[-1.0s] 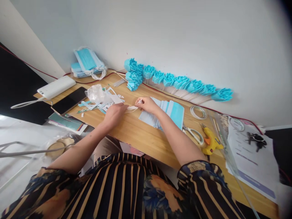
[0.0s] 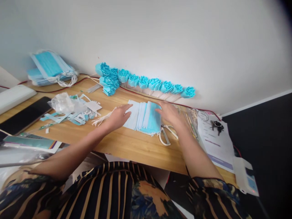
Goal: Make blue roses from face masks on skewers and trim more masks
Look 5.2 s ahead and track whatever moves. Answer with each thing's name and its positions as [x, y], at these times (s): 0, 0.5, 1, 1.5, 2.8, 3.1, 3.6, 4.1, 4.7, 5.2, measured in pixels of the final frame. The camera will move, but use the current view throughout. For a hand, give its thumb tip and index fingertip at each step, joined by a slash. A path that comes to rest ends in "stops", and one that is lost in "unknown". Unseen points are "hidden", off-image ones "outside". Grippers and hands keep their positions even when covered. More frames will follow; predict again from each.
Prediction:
stack of trimmed blue mask pieces: [149, 117] [151, 113] [160, 110] [152, 116] [155, 115] [155, 118] [155, 116] [156, 114] [151, 117] [148, 117]
left hand: [130, 112]/[133, 105] [134, 113]/[137, 107] [147, 115]/[148, 110] [150, 115]/[148, 111] [149, 122]/[147, 114] [150, 122]/[149, 121] [147, 119]/[145, 118] [146, 116]/[142, 118] [147, 115]/[146, 119] [144, 111]/[145, 115]

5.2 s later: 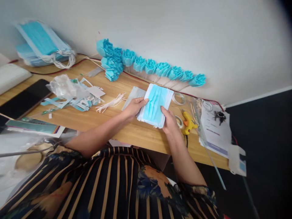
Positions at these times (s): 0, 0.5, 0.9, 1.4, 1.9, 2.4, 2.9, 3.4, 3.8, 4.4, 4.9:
stack of trimmed blue mask pieces: [156, 105] [165, 101] [164, 100] [173, 96] [150, 89] [137, 98] [137, 95] stops
bunch of pale blue face masks: [40, 38] [40, 38] [40, 38] [40, 38] [40, 38] [40, 38] [40, 38] [35, 31] [38, 33] [1, 17] [49, 7]
left hand: [152, 99]/[151, 103] [150, 96]/[153, 100] [153, 109]/[152, 100] [144, 106]/[147, 97] [128, 111]/[130, 114] [127, 113]/[130, 115] [22, 26]/[34, 29] [57, 54]/[50, 40] [62, 55]/[48, 39] [0, 8]/[6, 21] [41, 26]/[60, 25]
right hand: [160, 106]/[156, 105] [168, 103]/[164, 101] [161, 104]/[159, 102] [168, 102]/[170, 101] [149, 96]/[150, 95] [139, 98]/[141, 95] [138, 105]/[136, 102] [138, 106]/[136, 103] [138, 106]/[136, 103] [138, 106]/[136, 103] [136, 106]/[136, 98]

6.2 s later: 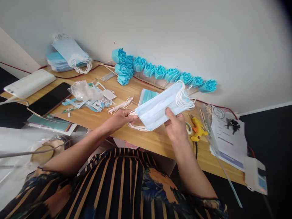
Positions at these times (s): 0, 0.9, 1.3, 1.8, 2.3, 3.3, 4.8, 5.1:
bunch of pale blue face masks: [162, 107] [162, 110] [153, 120] [140, 124] [142, 131] [136, 132] [134, 135] [136, 135]
white-handled scissors: [188, 128] [188, 128] [188, 128] [188, 128] [179, 124] [120, 163] [99, 164] [103, 160]
left hand: [139, 117]/[133, 125] [140, 114]/[137, 125] [138, 128]/[137, 138] [128, 131]/[125, 140] [127, 138]/[124, 148] [119, 139]/[121, 149] [118, 142]/[115, 153] [117, 140]/[114, 149]
right hand: [166, 108]/[167, 105] [165, 110]/[166, 107] [156, 117]/[156, 115] [171, 130]/[169, 125] [178, 125]/[183, 118] [137, 171]/[128, 163] [128, 159]/[121, 156] [129, 159]/[120, 156]

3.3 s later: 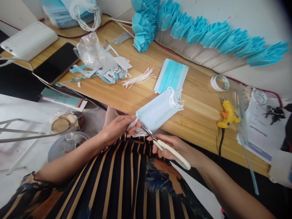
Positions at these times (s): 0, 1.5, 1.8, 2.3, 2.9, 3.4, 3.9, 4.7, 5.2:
bunch of pale blue face masks: [159, 110] [158, 113] [160, 113] [163, 114] [167, 116] [167, 114] [172, 112] [158, 107] [157, 106]
white-handled scissors: [160, 144] [146, 137] [148, 135] [148, 129] [146, 123] [146, 118] [155, 114] [154, 109] [155, 110]
left hand: [138, 116]/[138, 127] [137, 119]/[133, 130] [135, 117]/[131, 126] [145, 118]/[140, 129] [143, 114]/[138, 127] [142, 110]/[137, 123] [142, 108]/[136, 120] [131, 118]/[126, 120] [141, 130]/[141, 125]
right hand: [162, 152]/[147, 142] [152, 138]/[139, 135] [152, 139]/[139, 134] [156, 134]/[138, 130] [154, 128]/[138, 128] [154, 122]/[136, 125] [166, 116]/[144, 118] [148, 111]/[148, 102] [147, 111]/[146, 101]

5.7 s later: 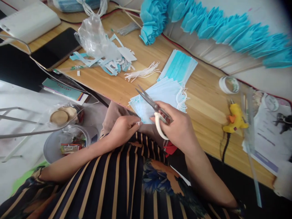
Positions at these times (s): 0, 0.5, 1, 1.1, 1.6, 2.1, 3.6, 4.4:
bunch of pale blue face masks: [161, 97] [161, 98] [162, 97] [161, 97] [158, 102] [159, 105] [163, 103] [170, 99]
white-handled scissors: [156, 109] [152, 108] [152, 108] [157, 109] [167, 148] [160, 144] [159, 141] [167, 142]
left hand: [141, 122]/[135, 131] [142, 121]/[136, 133] [142, 124]/[138, 131] [144, 124]/[141, 131] [145, 123]/[136, 131] [147, 126]/[141, 135] [147, 119]/[138, 130] [151, 123]/[163, 111]
right hand: [152, 116]/[150, 103] [149, 113]/[149, 103] [148, 112]/[149, 102] [150, 115]/[152, 102] [161, 154]/[156, 141] [154, 150]/[148, 139] [152, 148]/[145, 136] [171, 148]/[148, 137]

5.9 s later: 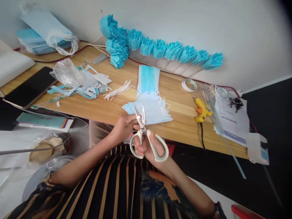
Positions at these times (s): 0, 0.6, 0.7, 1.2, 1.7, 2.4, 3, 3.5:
bunch of pale blue face masks: [150, 108] [150, 105] [149, 105] [150, 100] stops
white-handled scissors: [145, 132] [145, 122] [146, 119] [160, 116] [182, 112] [187, 99] stops
bundle of white ear loop strings: hidden hidden hidden [139, 118] [130, 114] [129, 107] [128, 91] [126, 82]
left hand: [139, 122]/[141, 127] [138, 120]/[142, 124] [137, 121]/[142, 125] [139, 117]/[143, 121] [136, 105]/[139, 107] [127, 113]/[130, 93] [131, 83]/[130, 80] [128, 76]/[124, 66]
right hand: [153, 131]/[133, 129] [153, 126]/[132, 129] [154, 123]/[130, 124] [160, 129]/[139, 123] [178, 118]/[179, 106] [124, 114]/[126, 105] [128, 85]/[133, 90] [125, 94]/[121, 87]

